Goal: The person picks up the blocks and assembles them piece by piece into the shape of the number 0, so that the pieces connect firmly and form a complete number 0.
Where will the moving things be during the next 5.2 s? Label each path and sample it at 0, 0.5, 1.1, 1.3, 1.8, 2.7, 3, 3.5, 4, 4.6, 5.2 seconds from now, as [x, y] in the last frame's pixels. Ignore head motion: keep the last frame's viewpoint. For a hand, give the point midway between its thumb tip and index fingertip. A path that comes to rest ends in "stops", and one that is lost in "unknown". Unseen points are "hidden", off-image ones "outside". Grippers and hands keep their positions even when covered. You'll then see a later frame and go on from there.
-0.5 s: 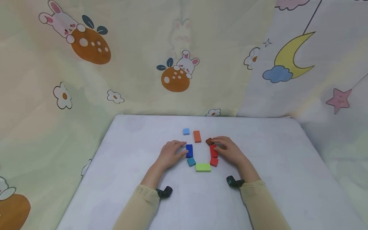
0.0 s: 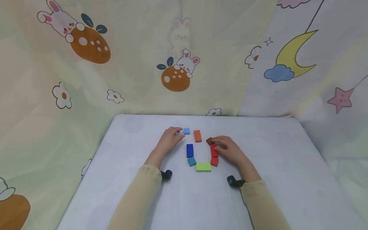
light blue square block: [187, 131] [187, 131] [191, 139] stops
left hand: [184, 133] [186, 132] [191, 139] [192, 140] [192, 139] [192, 146] [192, 147] unknown
right hand: [215, 145] [215, 145] [215, 145] [215, 145] [215, 145] [215, 145] [215, 145] [215, 145] [214, 142] [202, 135] [201, 131]

